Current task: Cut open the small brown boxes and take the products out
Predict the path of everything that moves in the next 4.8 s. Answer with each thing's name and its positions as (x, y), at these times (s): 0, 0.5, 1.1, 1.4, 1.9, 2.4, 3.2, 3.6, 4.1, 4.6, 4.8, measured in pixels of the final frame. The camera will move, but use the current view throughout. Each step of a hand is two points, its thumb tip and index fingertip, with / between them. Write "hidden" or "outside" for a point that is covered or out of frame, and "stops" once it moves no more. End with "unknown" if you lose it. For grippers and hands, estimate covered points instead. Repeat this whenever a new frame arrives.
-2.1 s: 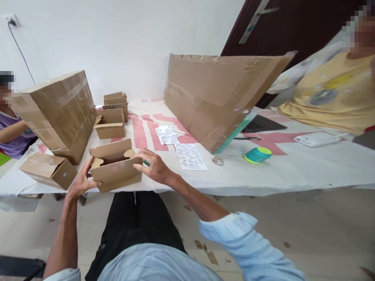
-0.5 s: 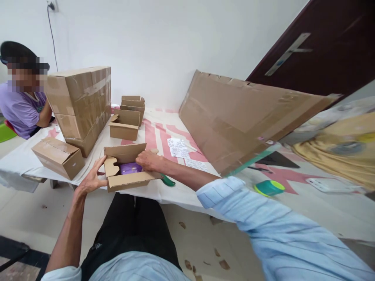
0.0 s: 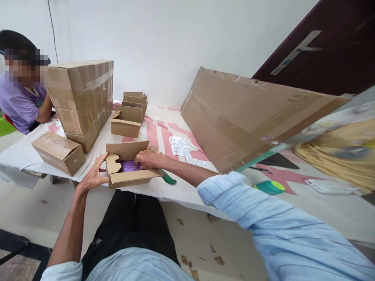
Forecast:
small open brown box: (130, 165) (130, 165) (133, 170) (132, 171) (126, 165) (111, 142) stops
purple product pack: (130, 165) (131, 165) (146, 148) (146, 142) (152, 138) (155, 146) (149, 153) (144, 159) (158, 128) (154, 135) (149, 140)
left hand: (113, 178)/(109, 152) (113, 178)/(109, 151) (109, 172)/(108, 144) (109, 164)/(113, 149) (104, 165)/(114, 162) (106, 151)/(107, 136) (146, 152)/(141, 146) (141, 157)/(136, 157) (146, 131)/(143, 122) (139, 136)/(139, 126) (136, 139)/(136, 132)
right hand: (142, 168)/(141, 168) (140, 164)/(142, 167) (152, 136)/(155, 139) (153, 134)/(159, 137) (162, 130)/(166, 134) (164, 138)/(167, 142) (161, 151)/(152, 152) (156, 159)/(150, 158) unknown

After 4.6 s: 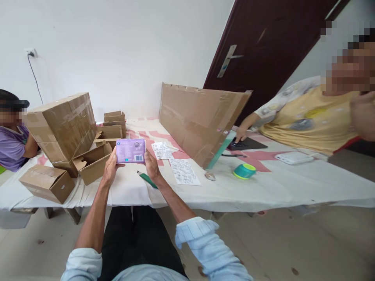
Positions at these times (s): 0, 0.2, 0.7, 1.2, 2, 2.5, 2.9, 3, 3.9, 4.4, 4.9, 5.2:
small open brown box: (94, 162) (94, 162) (94, 162) (94, 162) (98, 157) (105, 157) (110, 157) (110, 159) (114, 178) (117, 190) (112, 182) (108, 159)
purple product pack: (130, 151) (129, 156) (129, 162) (130, 166) (140, 167) (138, 156) (136, 153) (133, 151) (121, 145) (114, 141) stops
left hand: (116, 154)/(117, 146) (116, 157)/(118, 150) (118, 162)/(119, 156) (123, 171)/(120, 158) (96, 173)/(85, 160) (98, 173)/(93, 160) (102, 166)/(100, 158) unknown

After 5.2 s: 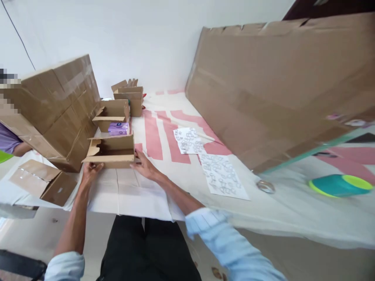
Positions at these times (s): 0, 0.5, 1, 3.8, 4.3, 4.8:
small open brown box: (112, 152) (112, 141) (111, 135) (114, 129) stops
green utility knife: (170, 185) (165, 180) (169, 183) (136, 104) (152, 147) (172, 170)
left hand: (105, 162)/(99, 158) (118, 166)/(116, 167) (122, 148)/(120, 153) (125, 150)/(124, 149) (124, 152)/(122, 145) (125, 149)/(125, 139)
right hand: (130, 166)/(129, 151) (163, 181)/(159, 175) (174, 187)/(170, 181) (137, 106)/(136, 109) (156, 153)/(152, 145) (180, 181)/(176, 171)

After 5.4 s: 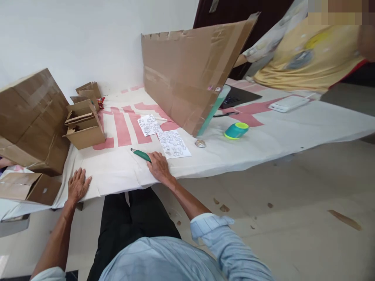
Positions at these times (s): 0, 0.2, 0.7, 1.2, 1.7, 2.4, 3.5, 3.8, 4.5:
green utility knife: (141, 155) (142, 156) (144, 161) (143, 164) (143, 163) (141, 163) (142, 170) stops
small taped brown box: (29, 188) (29, 188) (29, 188) (29, 188) (30, 197) (86, 186) (81, 187) (80, 188) (110, 174)
left hand: (89, 178)/(85, 170) (85, 187)/(82, 180) (74, 215)/(70, 207) (7, 210)/(0, 215) (12, 198)/(13, 200) (74, 192)/(71, 191) unknown
right hand: (148, 162)/(146, 156) (148, 163)/(146, 157) (149, 166)/(148, 161) (147, 168)/(146, 162) (148, 167)/(148, 162) (145, 165)/(145, 158) (111, 185)/(107, 173) (108, 186)/(102, 176) (134, 170)/(130, 161)

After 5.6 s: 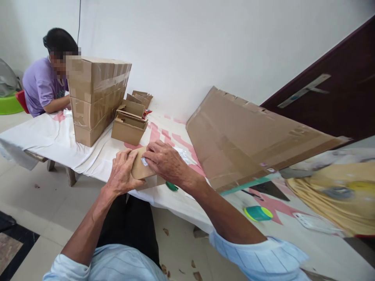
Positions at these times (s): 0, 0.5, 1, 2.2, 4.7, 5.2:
right hand: (147, 158)/(145, 162) (146, 158)/(145, 163) (147, 156)/(146, 160) (147, 155)/(146, 159) (212, 197)/(212, 198) (211, 196)/(209, 199)

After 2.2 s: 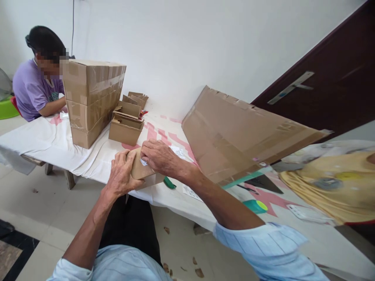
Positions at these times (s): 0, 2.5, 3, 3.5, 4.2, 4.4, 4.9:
green utility knife: (169, 183) (169, 183) (169, 183) (169, 183) (169, 183) (169, 183) (166, 175)
small taped brown box: (146, 168) hidden hidden hidden (136, 168) stops
right hand: (144, 155)/(143, 159) (210, 193)/(209, 195) (209, 193)/(206, 195) (209, 190)/(204, 188) (154, 176)/(156, 166) (154, 175)/(156, 167) (164, 177)/(166, 176)

